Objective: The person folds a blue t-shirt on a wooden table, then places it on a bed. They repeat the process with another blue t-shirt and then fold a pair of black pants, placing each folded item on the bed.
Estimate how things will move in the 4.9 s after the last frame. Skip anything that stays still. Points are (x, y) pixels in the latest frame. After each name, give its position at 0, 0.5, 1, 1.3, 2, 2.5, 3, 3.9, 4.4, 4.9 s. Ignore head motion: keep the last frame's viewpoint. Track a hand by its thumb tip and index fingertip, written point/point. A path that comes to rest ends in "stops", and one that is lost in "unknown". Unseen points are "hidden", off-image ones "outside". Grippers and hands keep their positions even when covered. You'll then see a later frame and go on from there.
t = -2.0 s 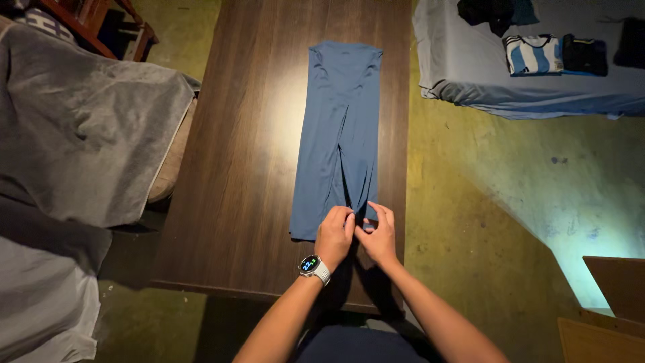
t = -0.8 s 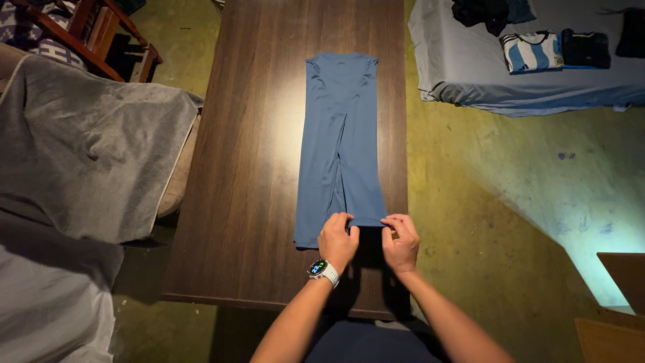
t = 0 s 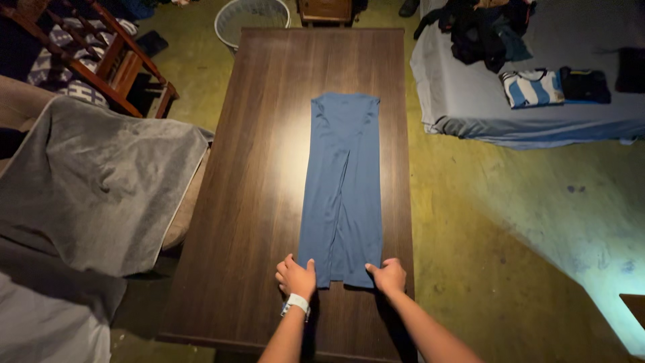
dark blue t-shirt: (343, 188) (348, 197) (339, 241) (341, 230) (347, 206) (352, 199) (352, 187) (346, 222) (335, 240) (330, 208)
left hand: (313, 262)/(293, 255) (323, 281)/(319, 282) (308, 350)/(301, 343) (307, 307)/(301, 298) (313, 241)/(301, 235) (320, 209)/(317, 200) (324, 190)/(318, 179) (320, 277)/(313, 278) (299, 280)/(303, 280) (298, 192)/(279, 182)
right hand: (368, 266)/(386, 264) (382, 278)/(386, 275) (382, 353)/(390, 340) (386, 313)/(383, 301) (380, 249)/(394, 242) (374, 210)/(376, 197) (383, 197)/(391, 180) (388, 266)/(394, 265) (393, 264)/(391, 266) (350, 187)/(361, 167)

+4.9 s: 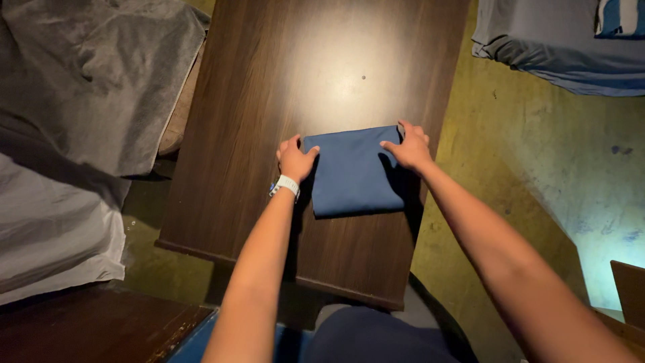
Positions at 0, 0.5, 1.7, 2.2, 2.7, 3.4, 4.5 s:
dark blue t-shirt: (356, 171) (361, 175) (366, 189) (376, 202) (393, 220) (610, 222) outside
left hand: (318, 146)/(295, 132) (331, 156)/(324, 141) (364, 245)/(349, 235) (338, 224)/(329, 207) (371, 262)/(376, 247) outside outside
right hand: (383, 145)/(403, 120) (391, 159)/(393, 150) (407, 205)/(419, 216) (382, 236)/(391, 246) (427, 265)/(422, 249) outside outside

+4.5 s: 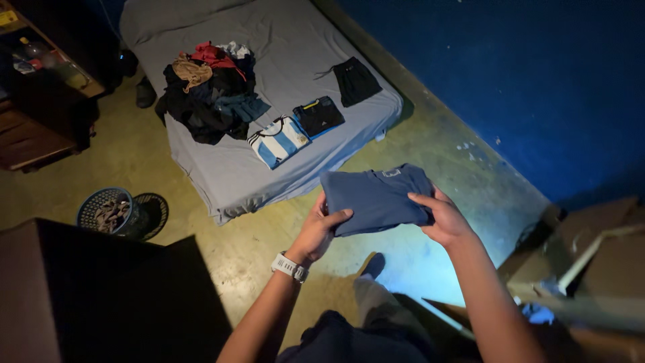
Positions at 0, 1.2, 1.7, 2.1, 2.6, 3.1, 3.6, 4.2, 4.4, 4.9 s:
dark blue t-shirt: (377, 200) (357, 76) (340, 100) (307, 109) (311, 123) (310, 128) stops
left hand: (348, 213)/(345, 185) (354, 57)/(342, 57) (333, 86)/(323, 92) (312, 100)/(304, 105) (320, 115)/(310, 124) (305, 109)/(289, 110) (317, 114)/(301, 114) (328, 130)/(315, 135) (305, 125)/(290, 130) (228, 139)/(212, 145)
right hand: (413, 196)/(410, 175) (376, 38)/(367, 40) (340, 68)/(333, 71) (311, 82)/(305, 84) (319, 98)/(317, 98) (313, 114)/(308, 100) (338, 108)/(331, 96) (329, 89)/(312, 73) (302, 80)/(284, 62) (227, 82)/(209, 61)

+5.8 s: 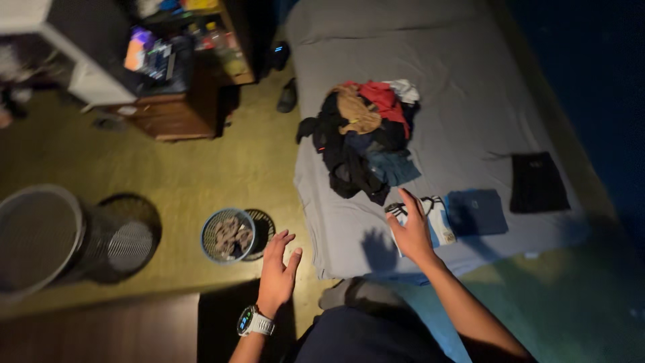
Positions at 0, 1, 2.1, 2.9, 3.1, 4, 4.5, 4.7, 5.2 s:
teal blue t-shirt: (392, 166) (392, 166) (418, 151) (386, 117) (385, 116) (305, 188) (211, 305) outside outside
left hand: (300, 251)/(293, 237) (344, 165)/(348, 150) (345, 163)/(346, 154) (355, 118)/(361, 107) (337, 93)/(345, 84) (161, 196)/(168, 185) outside outside outside
right hand: (389, 215)/(401, 188) (382, 188)/(395, 179) (392, 169)/(394, 162) (415, 127)/(417, 120) (456, 94)/(462, 108) (419, 133)/(427, 144) (277, 178)/(289, 182) (229, 214)/(243, 214) outside

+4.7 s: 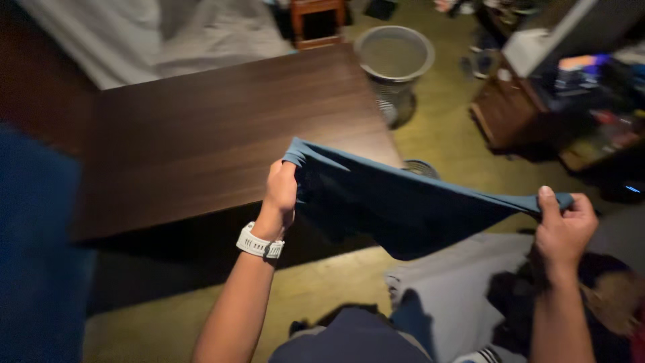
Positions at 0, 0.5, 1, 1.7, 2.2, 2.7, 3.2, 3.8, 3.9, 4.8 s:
teal blue t-shirt: (403, 207) (262, 195) (57, 80) (250, 146) (254, 131) (261, 116) (274, 131) (199, 32) outside (262, 127)
left hand: (294, 149)/(306, 167) (142, 175)/(157, 174) outside (224, 210)/(222, 200) (215, 183)/(205, 175) (251, 162)/(264, 167) (241, 126)/(241, 122) outside outside (204, 190)/(186, 183)
right hand: (548, 192)/(551, 205) (393, 132)/(399, 142) outside (294, 180)/(308, 174) (246, 196)/(253, 209) (277, 153)/(276, 146) (350, 149)/(358, 144) outside outside (336, 163)/(341, 168)

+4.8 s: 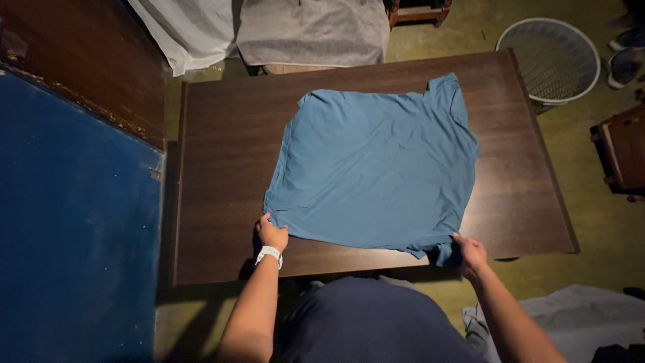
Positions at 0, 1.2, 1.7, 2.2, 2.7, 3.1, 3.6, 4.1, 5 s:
teal blue t-shirt: (373, 169) (376, 199) (385, 26) (366, 119) (360, 159) (362, 166) (359, 163) (348, 165) (348, 165)
left hand: (285, 225)/(266, 212) (273, 221)/(267, 214) outside (222, 151)/(221, 145) (270, 224)/(267, 217) (264, 230)/(261, 222) (269, 236)/(263, 227) (346, 180)/(337, 163) (269, 119)/(258, 106)
right hand: (453, 231)/(454, 235) (482, 231)/(468, 233) outside (529, 148)/(527, 148) (438, 235)/(443, 240) (469, 229)/(475, 239) (465, 252)/(473, 254) (406, 190)/(419, 171) (369, 116)/(379, 101)

